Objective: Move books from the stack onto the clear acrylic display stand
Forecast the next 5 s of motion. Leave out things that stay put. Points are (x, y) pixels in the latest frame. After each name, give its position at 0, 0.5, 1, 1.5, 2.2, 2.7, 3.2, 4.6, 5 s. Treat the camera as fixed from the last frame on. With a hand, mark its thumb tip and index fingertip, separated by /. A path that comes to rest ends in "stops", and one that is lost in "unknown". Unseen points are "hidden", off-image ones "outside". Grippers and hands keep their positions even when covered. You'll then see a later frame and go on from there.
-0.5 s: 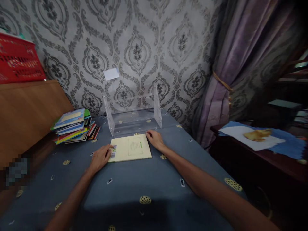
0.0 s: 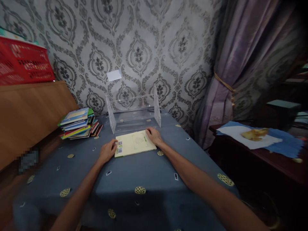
cream and green paperback book: (135, 143) (134, 143) (134, 143) (136, 151) (134, 157) (136, 153) stops
left hand: (116, 145)/(118, 142) (116, 143)/(118, 141) (118, 136)/(118, 137) (123, 137)/(125, 135) (118, 137)/(119, 136) (121, 137)/(125, 137) (122, 140)/(127, 138) (122, 140)/(127, 138) (125, 144)/(130, 142)
right hand: (147, 130)/(145, 131) (146, 131)/(144, 131) (147, 130)/(145, 130) (148, 133)/(147, 139) (142, 139)/(143, 145) (142, 136)/(140, 135) (143, 135)/(140, 135) (141, 140)/(138, 137) (141, 140)/(137, 137)

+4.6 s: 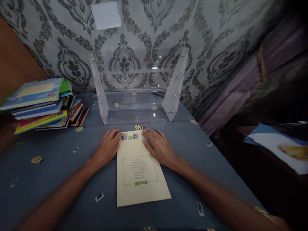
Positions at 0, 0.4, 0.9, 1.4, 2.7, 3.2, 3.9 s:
cream and green paperback book: (139, 164) (139, 164) (139, 164) (139, 163) (141, 154) stops
left hand: (118, 139)/(124, 135) (122, 148)/(130, 145) (124, 154)/(131, 149) (143, 227)/(155, 177) (121, 153)/(128, 149) (128, 154)/(130, 149) (128, 154)/(131, 148)
right hand: (145, 141)/(140, 135) (145, 141)/(140, 135) (145, 142)/(140, 135) (145, 141)/(140, 135) (161, 152)/(160, 152) (139, 147)/(133, 137) (164, 134)/(155, 131)

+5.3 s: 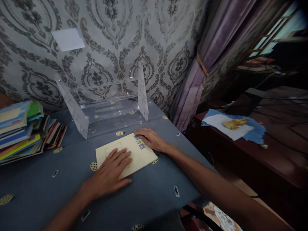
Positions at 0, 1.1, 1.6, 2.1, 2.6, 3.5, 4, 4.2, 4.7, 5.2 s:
cream and green paperback book: (126, 155) (127, 155) (126, 155) (126, 155) (125, 155) (124, 159) (125, 161) (123, 158) (125, 141) (125, 153)
left hand: (131, 179)/(133, 161) (124, 173)/(133, 161) (127, 175)/(135, 158) (128, 175)/(134, 160) (128, 179)/(133, 160) (113, 158)/(108, 147) (110, 157)/(102, 151) (107, 150)/(100, 149) (96, 153)/(99, 153) (111, 168)/(114, 165)
right hand: (140, 136)/(133, 134) (140, 133)/(138, 135) (141, 133)/(144, 140) (143, 146)/(142, 150) (143, 155)/(142, 161) (141, 161)/(138, 144) (142, 156)/(147, 131) (141, 155)/(138, 143) (141, 140)/(138, 135) (146, 144)/(137, 145)

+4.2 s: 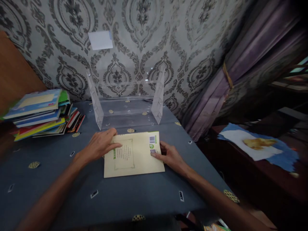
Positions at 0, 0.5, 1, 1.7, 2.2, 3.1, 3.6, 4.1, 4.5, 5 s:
cream and green paperback book: (134, 153) (139, 137) (135, 149) (134, 149) (133, 150) (132, 150) (132, 157) stops
left hand: (120, 142)/(114, 140) (113, 142)/(115, 143) (122, 159)/(123, 157) (112, 138)/(115, 138) (112, 139)/(115, 139) (115, 171)/(118, 142) (109, 144)/(117, 142) (116, 145)/(118, 140) (116, 146)/(118, 140) (132, 173)/(134, 156)
right hand: (151, 153)/(149, 142) (154, 139)/(151, 134) (156, 145)/(147, 144) (117, 161)/(114, 148) (139, 143)/(139, 134) (139, 144)/(138, 135) (148, 164)/(147, 161) (124, 144)/(117, 139) (139, 137)/(134, 133) (139, 137)/(134, 133)

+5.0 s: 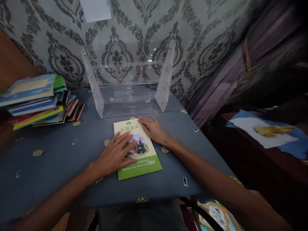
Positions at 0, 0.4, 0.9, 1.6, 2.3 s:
cream and green paperback book: (135, 146) (135, 145) (131, 144) (133, 139) (133, 136)
left hand: (136, 161)/(138, 144) (144, 178)/(154, 167) (128, 175)/(132, 150) (139, 167)/(139, 145) (139, 162)/(140, 142)

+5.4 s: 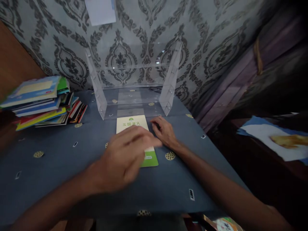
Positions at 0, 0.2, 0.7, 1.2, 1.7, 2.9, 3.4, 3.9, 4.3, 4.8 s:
right hand: (154, 124)/(149, 124) (152, 126)/(146, 125) (124, 131)/(119, 127) (138, 126)/(133, 121) (127, 129)/(121, 126) (146, 122)/(140, 119) (151, 123)/(144, 115) (152, 123)/(144, 116) (152, 123)/(145, 117) (153, 124)/(145, 119)

